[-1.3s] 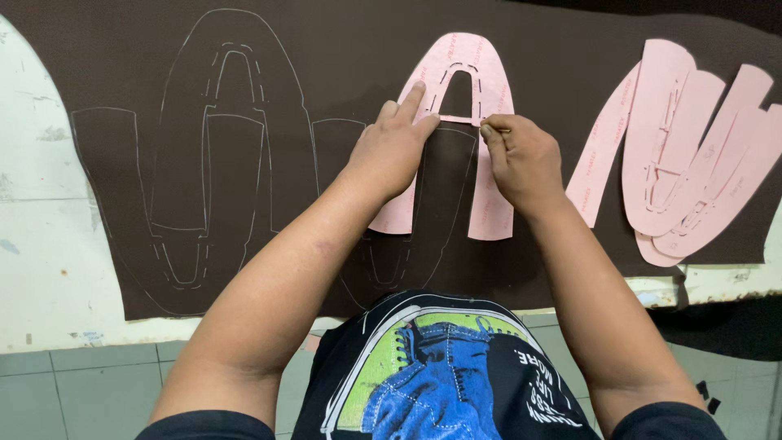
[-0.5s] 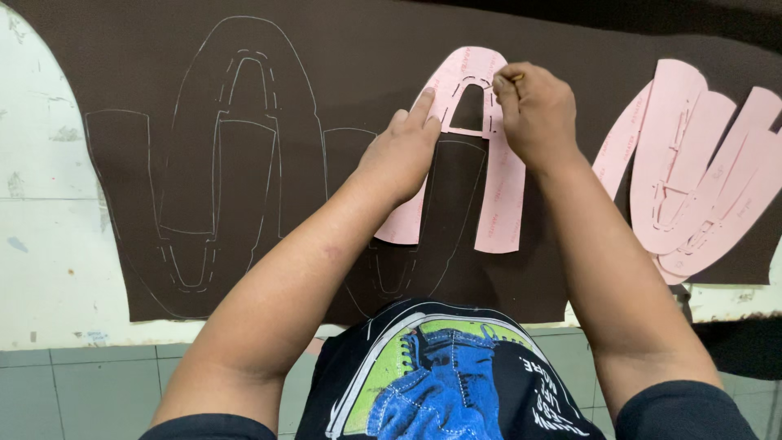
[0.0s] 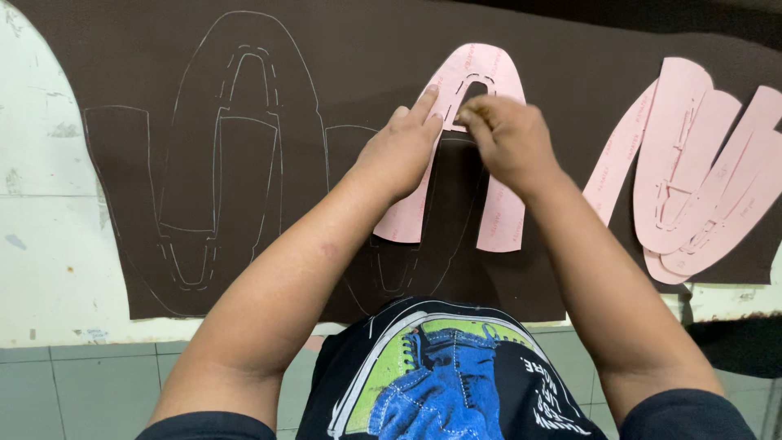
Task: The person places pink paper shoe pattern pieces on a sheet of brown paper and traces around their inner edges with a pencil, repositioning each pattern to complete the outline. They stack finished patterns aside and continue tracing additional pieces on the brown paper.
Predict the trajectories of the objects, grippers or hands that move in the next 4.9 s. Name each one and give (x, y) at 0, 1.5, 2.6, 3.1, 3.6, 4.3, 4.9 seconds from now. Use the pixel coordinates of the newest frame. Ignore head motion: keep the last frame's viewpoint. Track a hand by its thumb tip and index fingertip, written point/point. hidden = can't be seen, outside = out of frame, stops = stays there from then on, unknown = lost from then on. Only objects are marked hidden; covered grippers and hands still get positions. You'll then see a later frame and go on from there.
thin gold pencil: (467, 112) (443, 170) (422, 235) (478, 177) (538, 115) (528, 104) (528, 85)
left hand: (418, 146)/(435, 126) (411, 193)/(436, 124) (412, 196)/(440, 110) (413, 193)/(439, 115) (439, 141)/(461, 96) (453, 148)/(489, 115) (448, 158)/(489, 121)
right hand: (467, 115)/(468, 113) (450, 186)/(446, 175) (432, 248)/(424, 238) (407, 249)/(396, 239) (533, 113)/(528, 110) (515, 102)/(518, 99) (521, 83)/(521, 80)

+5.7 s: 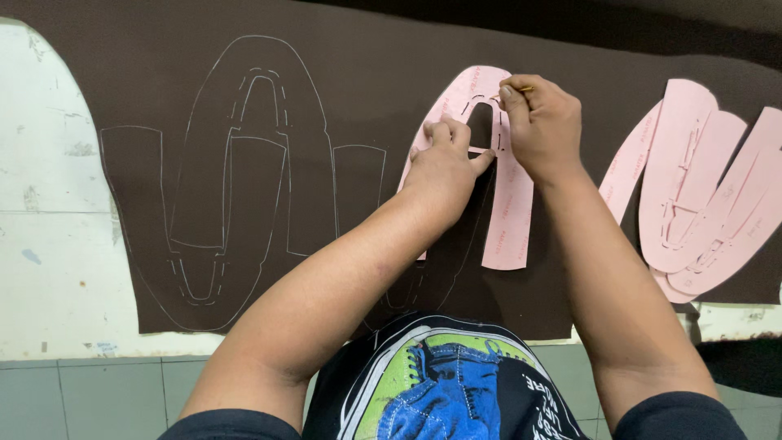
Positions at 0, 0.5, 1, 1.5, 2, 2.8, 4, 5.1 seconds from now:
thin gold pencil: (513, 92) (508, 91) (497, 92) (488, 100) (467, 134) (458, 140) (571, 173) hidden
left hand: (449, 186)/(492, 148) (440, 174)/(454, 128) (428, 176)/(440, 147) (429, 171)/(438, 153) (426, 170)/(436, 155) (426, 171)/(438, 151) (418, 169)/(458, 145) (603, 179)/(568, 171)
right hand: (510, 87)/(508, 87) (503, 86)/(505, 87) (489, 91)/(491, 92) (484, 104)/(485, 102) (463, 135)/(467, 130) (465, 140)/(464, 134) (565, 186)/(573, 165) (693, 223)/(684, 218)

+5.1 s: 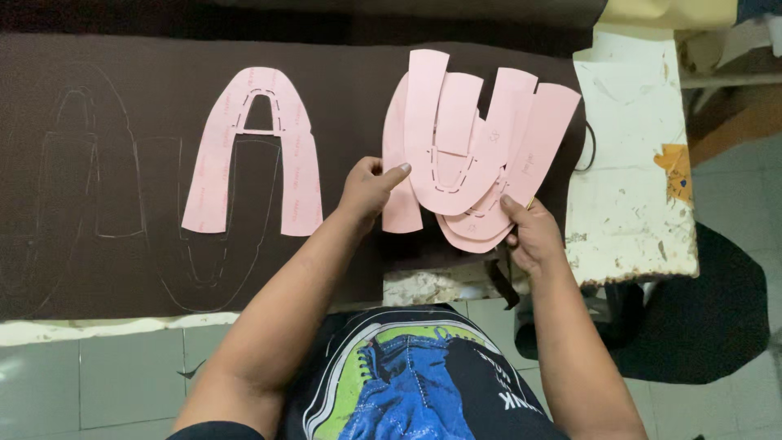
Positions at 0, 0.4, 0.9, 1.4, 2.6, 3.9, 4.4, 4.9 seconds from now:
pink U-shaped shoe pattern piece: (258, 132) (258, 132) (258, 132) (258, 132) (256, 126) (380, 200) stops
stack of pink shoe patterns: (479, 153) (437, 177) (264, 186) (10, 229) outside stops
thin gold pencil: hidden hidden hidden (232, 231) hidden (464, 171) (463, 172) hidden
left hand: (410, 164)/(396, 166) (381, 213)/(376, 187) (260, 239)/(269, 217) (56, 270)/(66, 245) (189, 255)/(173, 235) (351, 288)/(358, 268) (397, 318)/(415, 300) (376, 279)/(382, 256)
right hand: (504, 196)/(499, 194) (488, 225)/(484, 222) (354, 232)/(354, 227) (229, 234)/(233, 220) (352, 151)/(357, 150) (440, 172)/(443, 154) (438, 174)/(442, 155) (435, 219)/(445, 195)

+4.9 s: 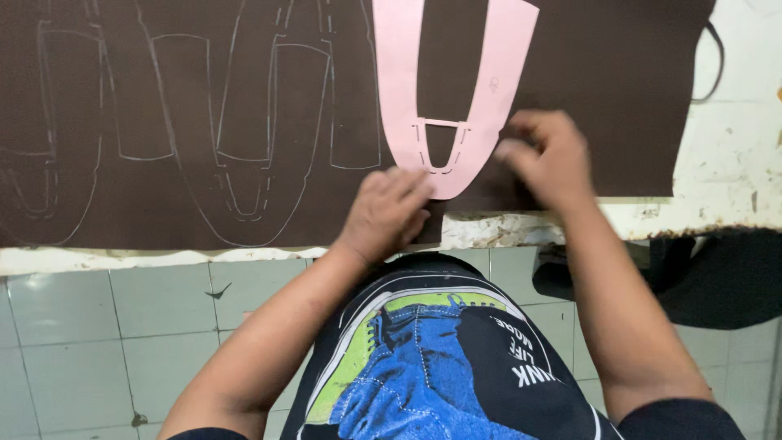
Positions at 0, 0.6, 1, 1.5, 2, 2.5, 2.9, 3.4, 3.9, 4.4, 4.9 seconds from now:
left hand: (421, 218)/(430, 191) (416, 196)/(415, 152) (405, 187)/(394, 137) (395, 186)/(392, 135) (383, 178)/(386, 136) stops
right hand: (499, 148)/(515, 118) (483, 215)/(484, 204) (502, 166)/(506, 148) (488, 136)/(499, 134) (489, 137)/(500, 137) (488, 138)/(500, 138) (488, 136)/(499, 137) (488, 136)/(499, 136) (489, 137)/(500, 136) (466, 220)/(475, 189) (485, 185)/(490, 169)

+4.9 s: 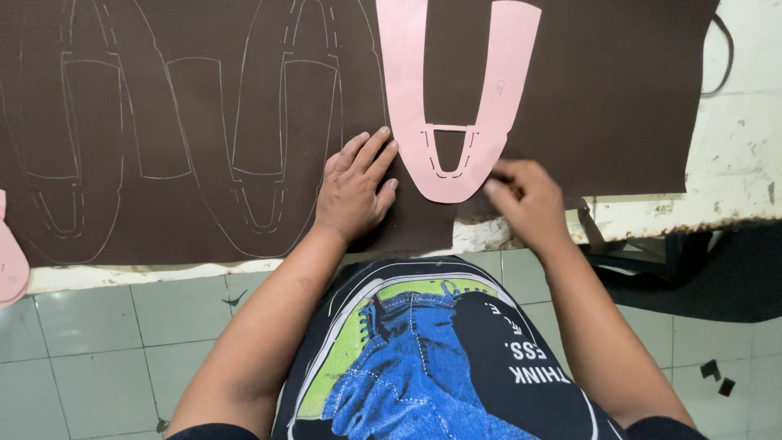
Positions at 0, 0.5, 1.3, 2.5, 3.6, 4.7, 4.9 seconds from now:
left hand: (393, 186)/(394, 145) (391, 184)/(381, 140) (395, 183)/(391, 144) (392, 182)/(392, 147) (393, 184)/(395, 147) (404, 183)/(396, 148) (417, 181)/(398, 141)
right hand: (492, 186)/(497, 171) (501, 146)/(512, 144) (492, 156)/(506, 156) stops

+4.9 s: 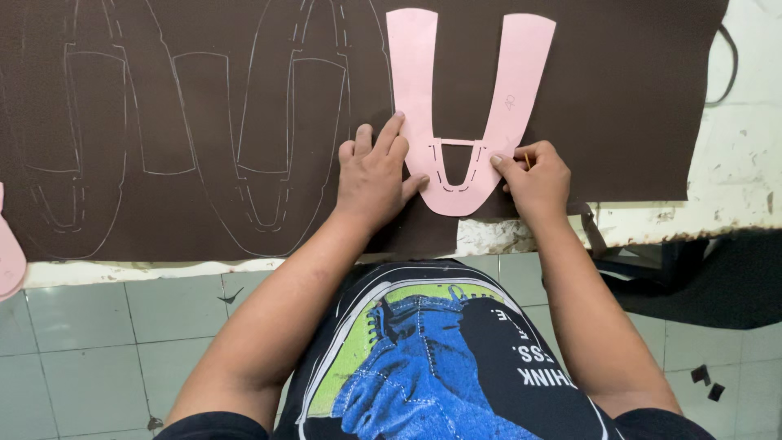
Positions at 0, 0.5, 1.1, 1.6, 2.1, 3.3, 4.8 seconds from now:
thin gold pencil: (527, 161) (440, 92) (395, 73) (390, 2) outside (466, 134) (492, 147)
left hand: (421, 181)/(403, 141) (428, 172)/(414, 127) (428, 169)/(423, 149) (419, 160)/(415, 83) (415, 171)/(417, 80) (425, 157)/(418, 78) (419, 130)/(416, 76)
right hand: (497, 158)/(513, 160) (445, 95)/(441, 97) (389, 76)/(394, 77) outside outside (457, 133)/(457, 130) (483, 148)/(489, 145)

